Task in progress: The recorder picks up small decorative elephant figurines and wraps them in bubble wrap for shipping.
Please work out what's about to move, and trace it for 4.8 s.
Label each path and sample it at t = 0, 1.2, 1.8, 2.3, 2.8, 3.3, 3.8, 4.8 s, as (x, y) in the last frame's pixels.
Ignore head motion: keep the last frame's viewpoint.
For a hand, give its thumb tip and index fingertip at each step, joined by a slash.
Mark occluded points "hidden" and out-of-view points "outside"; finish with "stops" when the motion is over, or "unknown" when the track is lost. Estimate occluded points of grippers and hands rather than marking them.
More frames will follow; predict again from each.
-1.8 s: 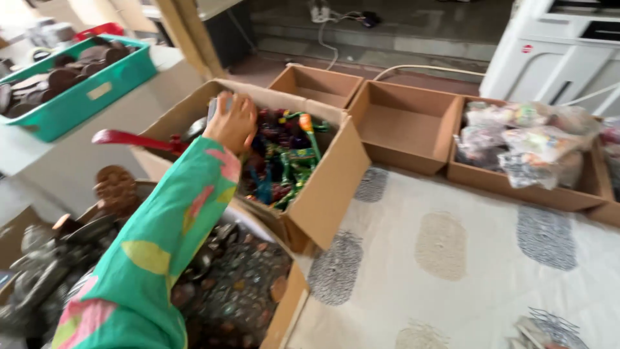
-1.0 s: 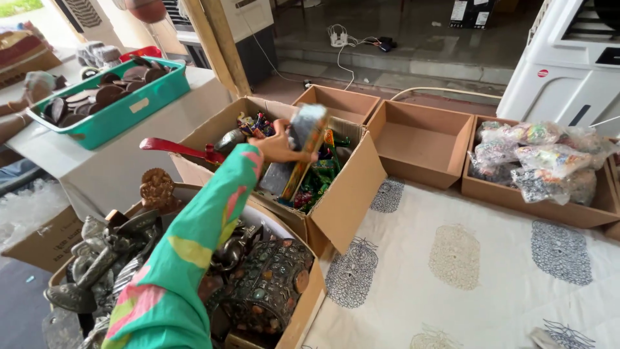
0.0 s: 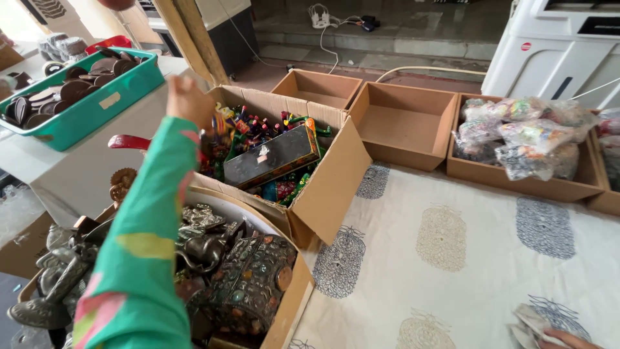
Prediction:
blue painted elephant figurine: (215, 118) hidden hidden outside (526, 334) outside outside outside
off-white wiping cloth: (533, 328) outside outside (601, 347) outside (577, 348) (576, 341) (553, 341)
left hand: (207, 129)/(201, 111) outside/(542, 294) outside/(537, 293) outside/(556, 335) (517, 316)/(514, 314) outside/(538, 320) outside/(536, 319) outside/(545, 316)
right hand: (588, 343)/(571, 328) outside/(546, 346) outside/(537, 343) (592, 348)/(584, 338) outside/(549, 343) outside/(586, 341) outside/(576, 322) outside

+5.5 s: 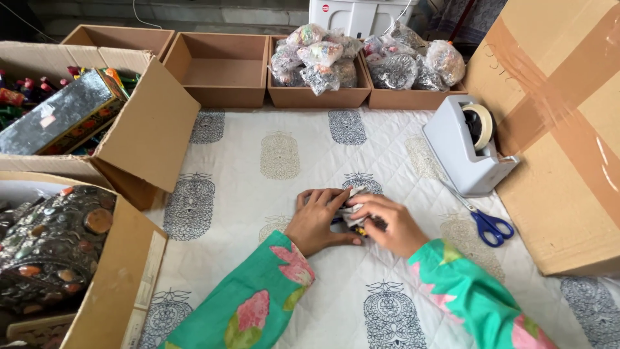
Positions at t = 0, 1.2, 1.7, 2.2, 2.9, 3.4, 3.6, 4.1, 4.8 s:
blue painted elephant figurine: (351, 223) (349, 198) (360, 211) (360, 210) (359, 208) (353, 212) (348, 214) (352, 218) (352, 209)
off-white wiping cloth: (355, 208) (363, 206) (385, 208) (349, 213) (385, 200) (394, 205) (360, 209) (350, 216) (355, 216)
left hand: (359, 245)/(348, 189) (341, 221)/(349, 192) (351, 232)/(352, 196) (336, 217)/(338, 200) (355, 230)/(355, 198) (358, 237)/(349, 193) (355, 240)/(347, 181) (351, 241)/(344, 185) (356, 235)/(343, 184)
right hand: (367, 222)/(357, 219) (357, 215)/(356, 188) (376, 197)/(378, 193) (353, 231)/(350, 190) (371, 201)/(375, 194) (412, 209)/(393, 196) (382, 212)/(360, 192) (368, 216)/(352, 213) (357, 236)/(354, 204)

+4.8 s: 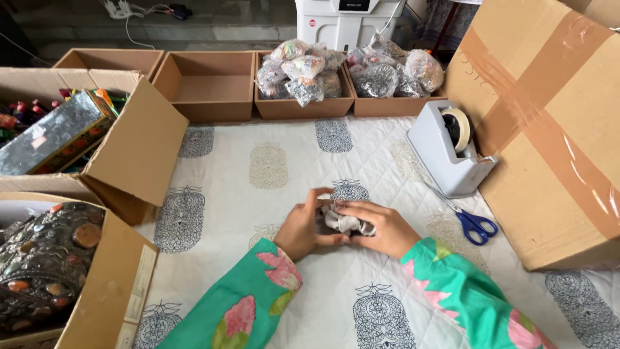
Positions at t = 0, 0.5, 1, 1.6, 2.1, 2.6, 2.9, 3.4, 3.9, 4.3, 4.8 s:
off-white wiping cloth: (345, 221) (372, 197) (349, 204) (362, 217) (376, 193) (367, 199) (368, 211) (347, 217) (376, 199) (373, 200) (369, 209)
left hand: (346, 240)/(331, 190) (343, 229)/(337, 193) (345, 229)/(329, 210) (348, 231)/(322, 206) (340, 234)/(333, 195) (343, 237)/(329, 191) (341, 233)/(333, 195) (340, 229)/(333, 195) (345, 231)/(338, 197) (349, 238)/(335, 191) (342, 235)/(333, 192)
right hand: (348, 241)/(343, 210) (364, 199)/(375, 197) (353, 212)/(348, 189) (351, 212)/(347, 205) (377, 191)/(377, 191) (377, 204)/(371, 181) (385, 211)/(376, 206) (353, 224)/(347, 211) (371, 205)/(375, 190) (383, 208)/(366, 190) (378, 205)/(364, 198)

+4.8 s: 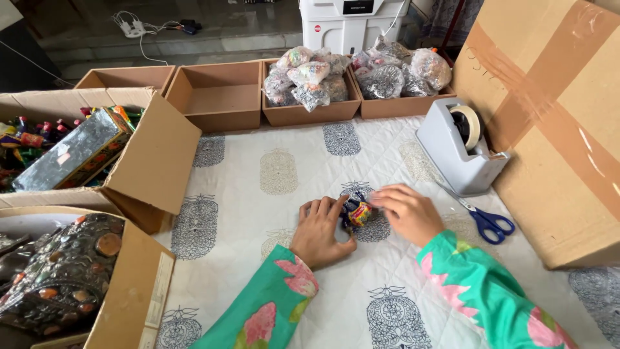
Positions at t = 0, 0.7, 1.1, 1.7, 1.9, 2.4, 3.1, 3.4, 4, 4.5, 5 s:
blue painted elephant figurine: (356, 212) (349, 220) (357, 214) (348, 219) (357, 206) (362, 220) (358, 221) (357, 217) (369, 216) (355, 220) (363, 223)
off-white wiping cloth: (378, 210) (381, 211) (382, 211) (364, 225) (384, 205) (390, 225) (368, 206) (369, 219) (391, 208) (376, 214) (382, 210)
left hand: (351, 237)/(342, 194) (351, 235)/(348, 203) (351, 217)/(340, 190) (347, 220)/(344, 212) (361, 230)/(347, 190) (358, 235)/(348, 201) (351, 222)/(338, 186) (346, 213)/(339, 187) (352, 230)/(355, 218) (357, 222)/(335, 183) (357, 231)/(356, 205)
right hand: (387, 207)/(373, 200) (367, 222)/(357, 208) (370, 214)/(368, 206) (360, 238)/(350, 205) (371, 210)/(367, 196) (374, 206)/(388, 217) (372, 213)/(372, 192) (356, 227)/(355, 202) (375, 206)/(381, 193) (363, 220)/(358, 201) (373, 214)/(373, 191)

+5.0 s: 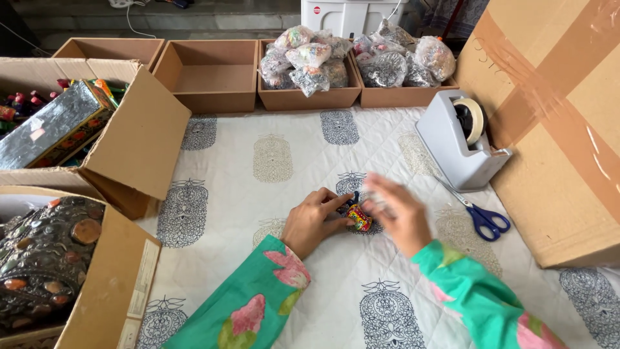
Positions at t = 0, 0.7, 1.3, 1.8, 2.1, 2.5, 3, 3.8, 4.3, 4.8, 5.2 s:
blue painted elephant figurine: (356, 214) (360, 215) (360, 223) (360, 229) (354, 223) (354, 223) (362, 219) (351, 211) (352, 212) (347, 208) (369, 217)
off-white wiping cloth: (376, 202) (379, 205) (360, 206) (372, 207) (412, 184) (346, 206) (359, 218) (401, 185) (374, 191) (357, 207) (393, 196)
left hand: (350, 223)/(350, 196) (354, 225)/(345, 203) (338, 204)/(337, 196) (359, 251)/(347, 208) (362, 245)/(336, 203) (351, 239)/(338, 177) (352, 221)/(345, 186) (338, 207)/(335, 204) (334, 206)/(331, 207) (331, 200)/(327, 200) (354, 231)/(333, 177)
right hand: (367, 206)/(367, 181) (366, 209)/(367, 195) (358, 211)/(352, 189) (354, 207)/(375, 212) (389, 183)/(396, 187) (341, 236)/(345, 191) (364, 232)/(351, 204) (396, 186)/(391, 183) (370, 196)/(362, 181) (346, 217)/(345, 196) (370, 197)/(374, 198)

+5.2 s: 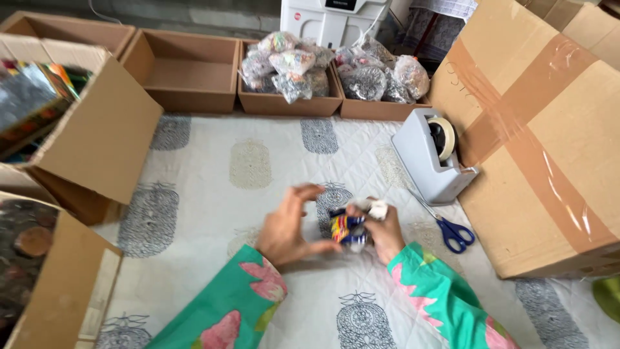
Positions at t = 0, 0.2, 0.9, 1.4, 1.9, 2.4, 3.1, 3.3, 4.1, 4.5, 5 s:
blue painted elephant figurine: (347, 230) (337, 237) (331, 233) (321, 234) (340, 227) (339, 228) (330, 222) (333, 230) (334, 229) (331, 224) (335, 233)
off-white wiping cloth: (371, 210) (354, 214) (359, 220) (336, 237) (359, 220) (371, 213) (354, 223) (354, 220) (337, 211) (344, 223) (363, 215)
left hand: (335, 245)/(316, 189) (336, 260)/(326, 197) (335, 259)/(319, 200) (330, 244)/(309, 183) (329, 231)/(315, 194) (333, 247)/(332, 219) (339, 239)/(330, 202) (340, 255)/(327, 213) (334, 250)/(320, 211) (330, 233)/(313, 215) (325, 226)/(310, 231)
right hand: (349, 210)/(352, 211) (343, 215)/(347, 214) (360, 228)/(352, 213) (324, 256)/(316, 224) (340, 224)/(334, 208) (348, 212)/(375, 216) (340, 229)/(350, 223) (340, 232)/(355, 211) (350, 225)/(334, 204) (333, 243)/(329, 210) (345, 218)/(351, 218)

